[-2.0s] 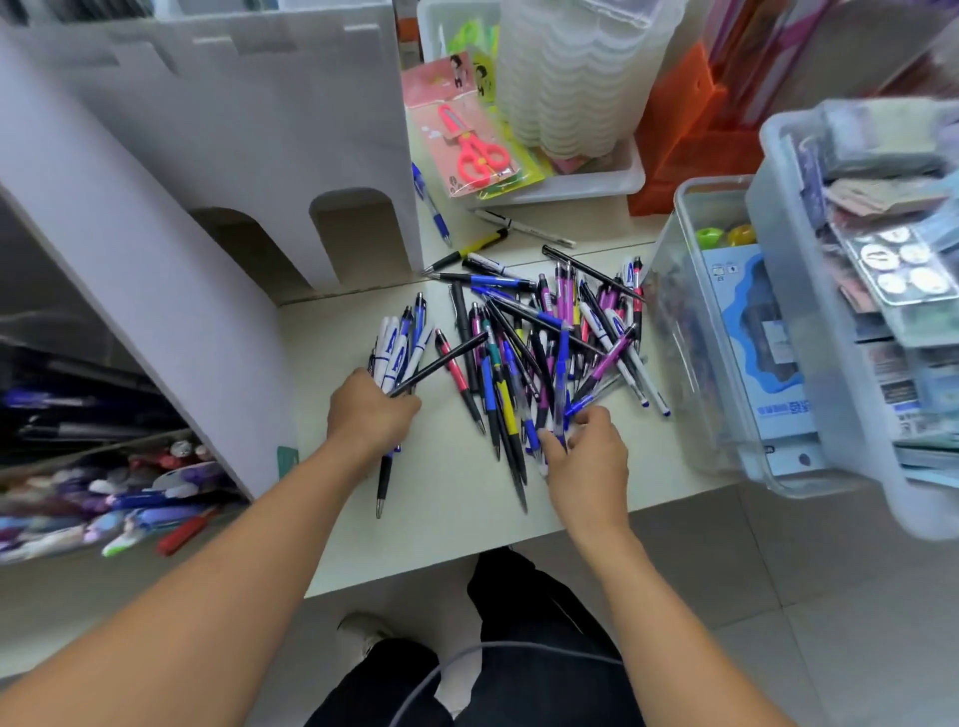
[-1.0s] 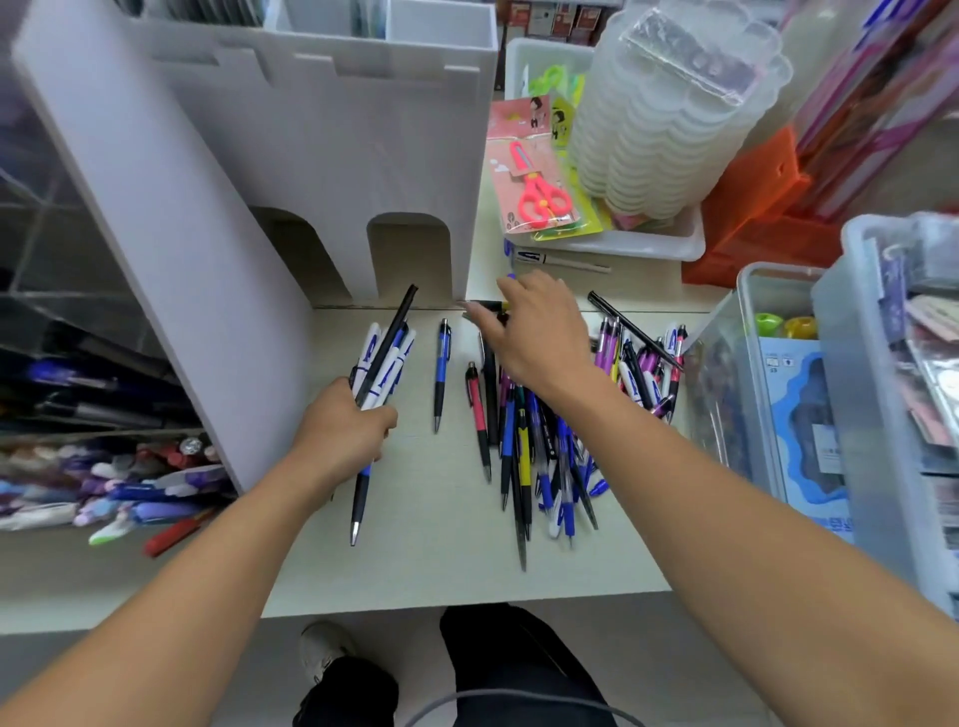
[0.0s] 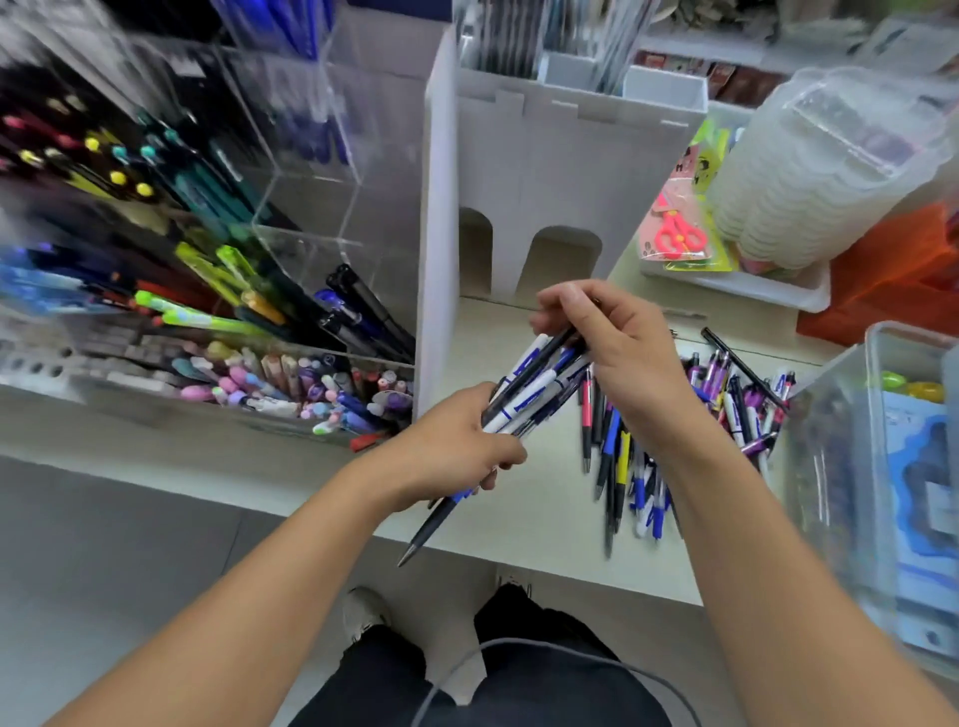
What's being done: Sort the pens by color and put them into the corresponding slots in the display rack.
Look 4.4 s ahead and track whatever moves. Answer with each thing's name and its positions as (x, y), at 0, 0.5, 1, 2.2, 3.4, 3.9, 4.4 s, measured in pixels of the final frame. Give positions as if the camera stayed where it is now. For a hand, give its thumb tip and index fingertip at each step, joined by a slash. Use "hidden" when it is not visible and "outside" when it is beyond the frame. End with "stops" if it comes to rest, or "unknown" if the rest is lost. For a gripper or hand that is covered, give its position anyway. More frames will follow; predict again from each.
bunch of assorted pens: (502, 420) (239, 354) (73, 279) (46, 299) outside hidden hidden
slim black pen: (532, 370) (314, 167) outside hidden hidden hidden hidden
pair of white pens with blue clips: hidden (327, 322) (176, 228) (204, 199) outside hidden hidden
pair of white pens with blue clips: hidden hidden (90, 232) (89, 277) (11, 241) hidden hidden
clear pen with blue cap: hidden (303, 333) (116, 241) (91, 281) (33, 241) hidden hidden
left hand: (523, 447)/(525, 422) (305, 376)/(305, 348) (130, 271)/(154, 257) (112, 301)/(96, 277) (63, 267)/(37, 287) unknown
right hand: (562, 292)/(540, 298) (354, 9)/(365, 97) outside outside outside unknown

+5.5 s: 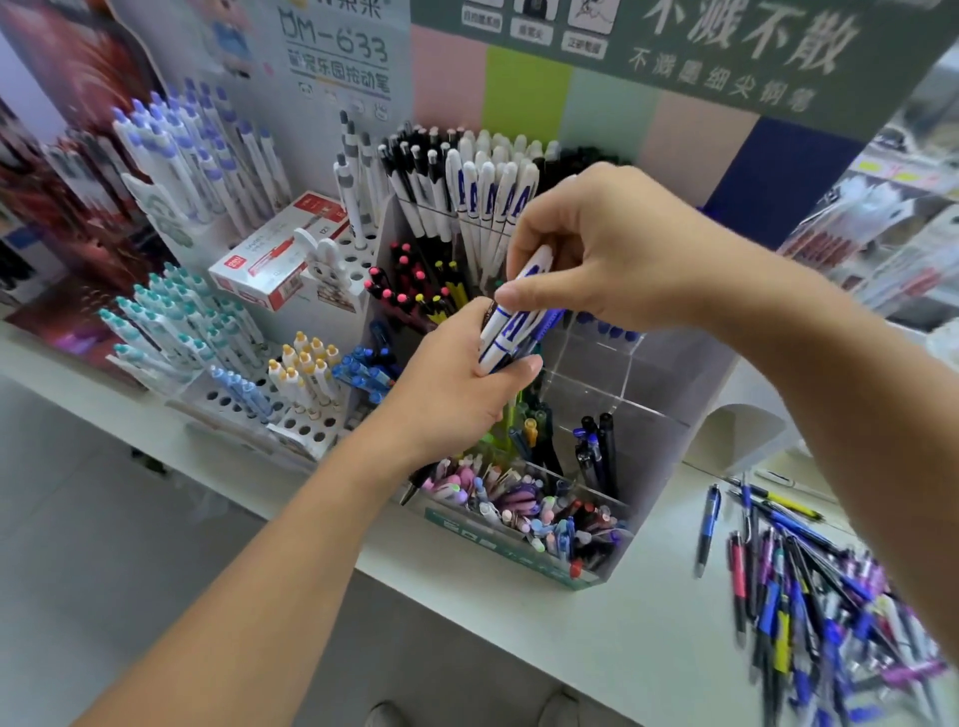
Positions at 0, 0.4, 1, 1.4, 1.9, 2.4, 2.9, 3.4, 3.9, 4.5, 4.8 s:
bunch of assorted pens: (487, 360) (539, 368) (566, 396) (546, 389) (507, 431) (526, 499) (514, 488) (482, 466) (441, 473) (387, 445) (447, 409)
pair of white pens with blue clips: (509, 315) (653, 245) (718, 294) (721, 303) (725, 300) stops
clear pen with blue cap: hidden (581, 358) (603, 384) (592, 389) (642, 378) (637, 465) hidden hidden hidden (634, 469) (634, 469)
grey pen: hidden hidden (611, 358) (576, 345) (531, 380) (555, 462) (595, 449) (538, 457) (518, 455) (569, 360) (574, 400)
blue mechanical pencil: hidden hidden (598, 331) (563, 322) (517, 365) (548, 443) (535, 431) (506, 404) (478, 413) (548, 328) (554, 361)
blue mechanical pencil: hidden hidden (554, 388) (534, 388) (494, 430) (512, 497) (498, 488) (476, 450) (441, 450) (378, 431) (438, 386)
yellow mechanical pencil: hidden hidden hidden hidden hidden (561, 470) (540, 458) (508, 442) (482, 444) (418, 409) (477, 375)
teal mechanical pencil: hidden hidden hidden hidden hidden hidden hidden hidden hidden (395, 422) (455, 381)
left hand: (537, 354)/(533, 331) (585, 374)/(577, 370) (619, 399)/(605, 404) (606, 392)/(584, 392) (561, 421)/(546, 437) (574, 500)/(566, 486) (544, 474)/(549, 486) (514, 447)/(524, 450) (487, 462)/(491, 454) (432, 423)/(427, 433) (509, 401)/(491, 393)
right hand: (494, 291)/(520, 283) (709, 186)/(711, 173) (735, 257)/(741, 239) (754, 254)/(763, 228) (703, 324)/(718, 305) (627, 448)/(622, 441) (614, 402)/(607, 412) (536, 402)/(517, 404) (492, 390)/(489, 407) (584, 293)/(574, 315) (582, 330)/(572, 348)

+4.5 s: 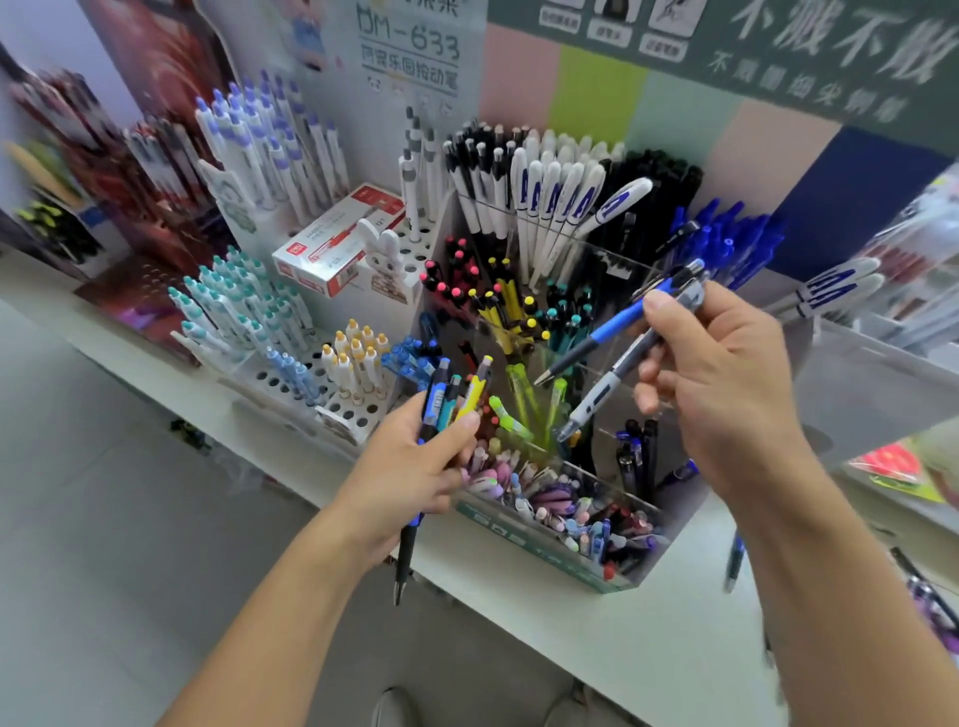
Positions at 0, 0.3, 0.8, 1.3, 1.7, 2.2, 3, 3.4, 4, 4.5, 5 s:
bunch of assorted pens: (437, 435) (501, 403) (585, 421) (430, 418) (357, 403) (351, 393) (363, 384) (533, 396) (600, 413) (599, 425) (605, 445)
grey pen: (626, 363) (629, 403) (701, 428) (661, 380) hidden hidden hidden (756, 345) (731, 456) (726, 448) (720, 437)
blue mechanical pencil: (607, 330) (609, 363) (684, 395) (609, 340) (471, 337) (435, 346) (442, 310) (699, 323) hidden hidden hidden
blue mechanical pencil: (430, 420) (488, 380) (560, 399) (412, 401) (347, 387) (341, 386) (355, 362) (520, 378) (602, 393) (633, 400) (620, 436)
yellow mechanical pencil: (469, 402) (532, 371) (614, 398) (450, 386) (374, 369) (372, 366) (387, 343) (561, 367) (617, 400) (621, 396) (621, 421)
teal mechanical pencil: (447, 412) (510, 376) (597, 400) (432, 393) (359, 380) (352, 378) (365, 358) (545, 375) (601, 393) (596, 412) (603, 439)
left hand: (483, 416)/(476, 425) (563, 399)/(545, 391) (646, 443)/(628, 413) (464, 406)/(466, 398) (390, 378)/(391, 376) (392, 376)/(381, 373) (402, 352)/(393, 353) (570, 385)/(576, 384) (633, 423)/(625, 399) (662, 459)/(628, 420) (641, 506)/(650, 422)
right hand: (647, 297)/(636, 318) (641, 334)/(630, 351) (713, 371)/(706, 348) (672, 324)/(662, 305) (493, 311)/(492, 317) (446, 347)/(439, 333) (439, 275)/(456, 277) (731, 286)/(734, 288) (658, 369)/(676, 407) (702, 373)/(712, 398) (648, 398)/(672, 411)

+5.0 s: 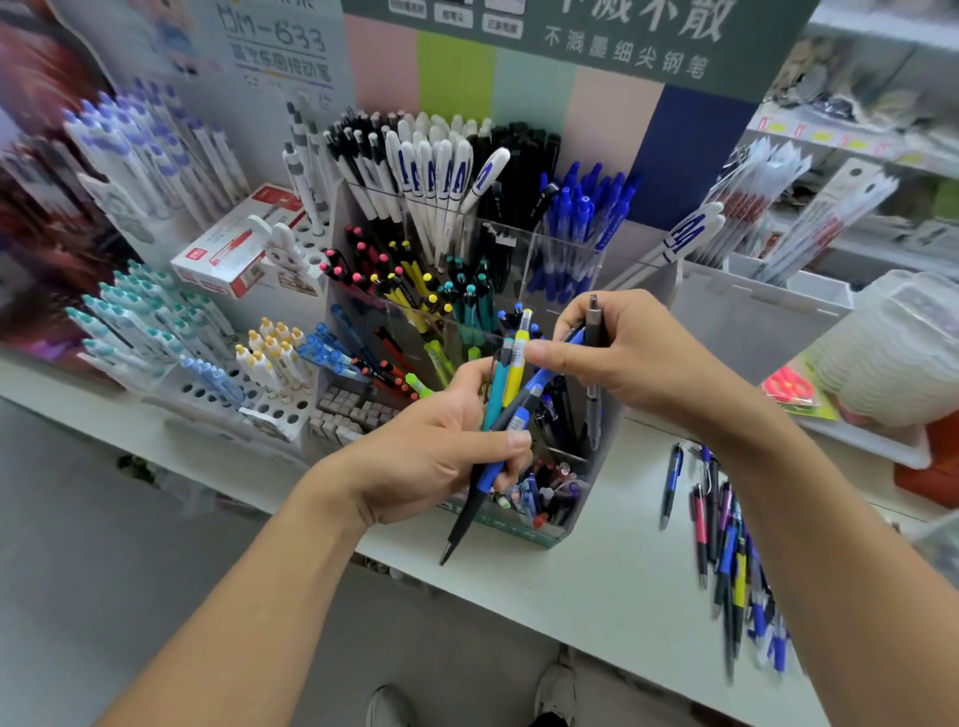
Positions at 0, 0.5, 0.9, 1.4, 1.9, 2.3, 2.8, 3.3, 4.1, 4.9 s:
bunch of assorted pens: (499, 397) (496, 399) (473, 393) (438, 378) hidden hidden hidden hidden hidden hidden
grey pen: (593, 375) (636, 332) (565, 283) (532, 268) (517, 191) (400, 128) (429, 183) (527, 290) (541, 251) (581, 407)
blue mechanical pencil: (527, 393) (547, 389) (542, 334) (542, 334) (542, 334) (542, 334) (542, 334) (542, 334) (542, 334) hidden
yellow mechanical pencil: (514, 375) (508, 369) (494, 371) (458, 348) (443, 214) (391, 210) (407, 279) hidden hidden hidden
teal mechanical pencil: (496, 393) (490, 403) (464, 389) (423, 375) (359, 350) (365, 363) (374, 311) (496, 278) (472, 292) hidden
left hand: (531, 446)/(540, 372) (518, 368)/(527, 388) (488, 395)/(499, 379) (451, 372)/(462, 359) (376, 342)/(402, 332) (359, 347)/(392, 326) (373, 323)/(369, 305) (481, 304)/(490, 292) (428, 325)/(434, 318) (511, 361)/(518, 362)
right hand: (525, 348)/(556, 359) (574, 364)/(579, 365) (558, 294)/(586, 282) (511, 277)/(533, 262) (463, 139)/(479, 178) (382, 135)/(410, 140) (393, 201)/(425, 218) (522, 241)/(506, 257) (500, 199)/(513, 233) (572, 395)/(582, 399)

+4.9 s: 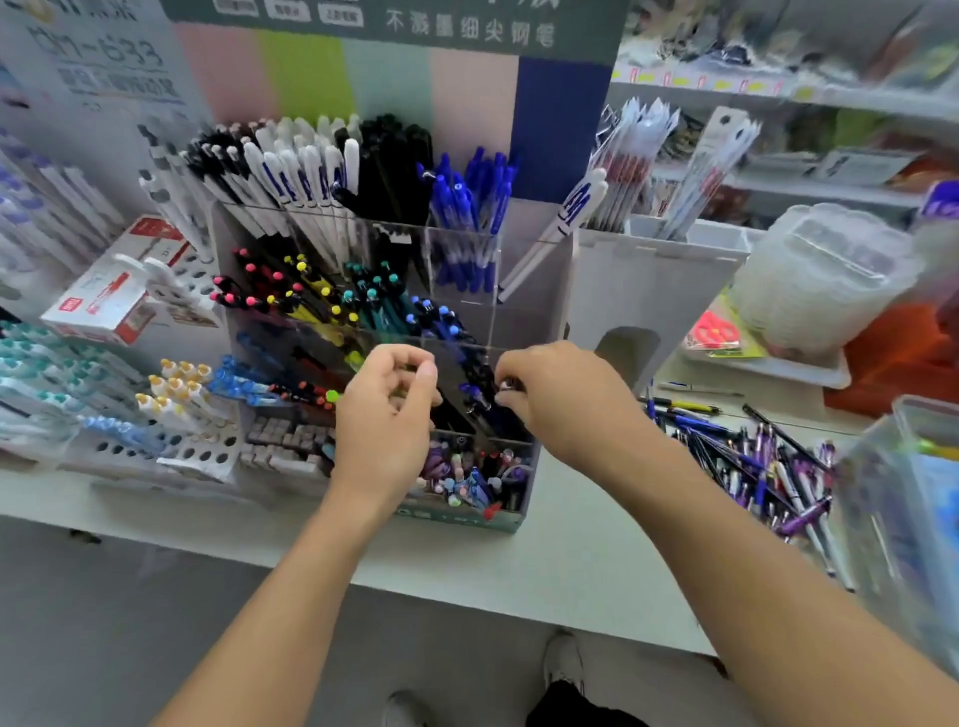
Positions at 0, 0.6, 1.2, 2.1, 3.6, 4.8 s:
bunch of blue, yellow, red and black pens: hidden hidden (633, 454) (584, 478) (621, 463) (254, 450)
purple mechanical pencil: hidden hidden hidden hidden (708, 456) (268, 229)
left hand: (424, 361)/(431, 360) (661, 478)/(620, 461) (665, 445)/(625, 421) (591, 473)/(560, 422) (642, 471)/(634, 458) (301, 421)/(293, 408)
right hand: (496, 382)/(507, 385) (722, 523)/(785, 559) (690, 516)/(734, 531) (649, 524)/(670, 515) (710, 460)/(704, 469) (291, 189)/(279, 161)

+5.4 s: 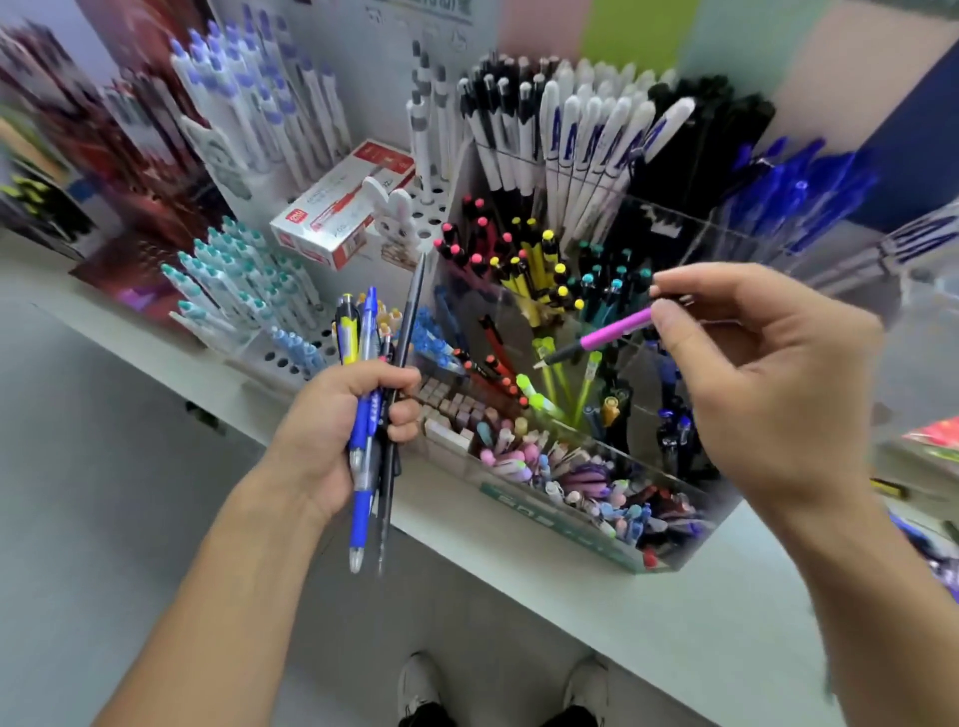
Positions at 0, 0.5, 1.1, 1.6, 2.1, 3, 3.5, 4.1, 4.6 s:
bunch of blue, yellow, red and black pens: (372, 420) (566, 415) (586, 459) (597, 477) (593, 464) (521, 397) (556, 395) (604, 401) (586, 403)
purple mechanical pencil: (614, 330) (862, 264) (881, 317) (789, 379) stops
slim black pen: (405, 337) (643, 328) (655, 395) (694, 407) (730, 432) (823, 202) (708, 158) hidden hidden
black pen: hidden hidden hidden hidden hidden hidden hidden (665, 375) (825, 171)
left hand: (421, 383)/(402, 357) (641, 401)/(621, 364) (660, 443)/(634, 427) (673, 464)/(656, 453) (676, 419)/(653, 401) (572, 343)/(569, 318) (618, 346)/(643, 351) (692, 372)/(659, 340) (645, 353)/(629, 328)
right hand: (666, 299)/(662, 272) outside (956, 277)/outside (843, 348)/(849, 319) (838, 423)/(831, 407) (827, 171)/(766, 193) (685, 158)/(703, 118) (670, 338)/(675, 366) (854, 151)/(828, 161)

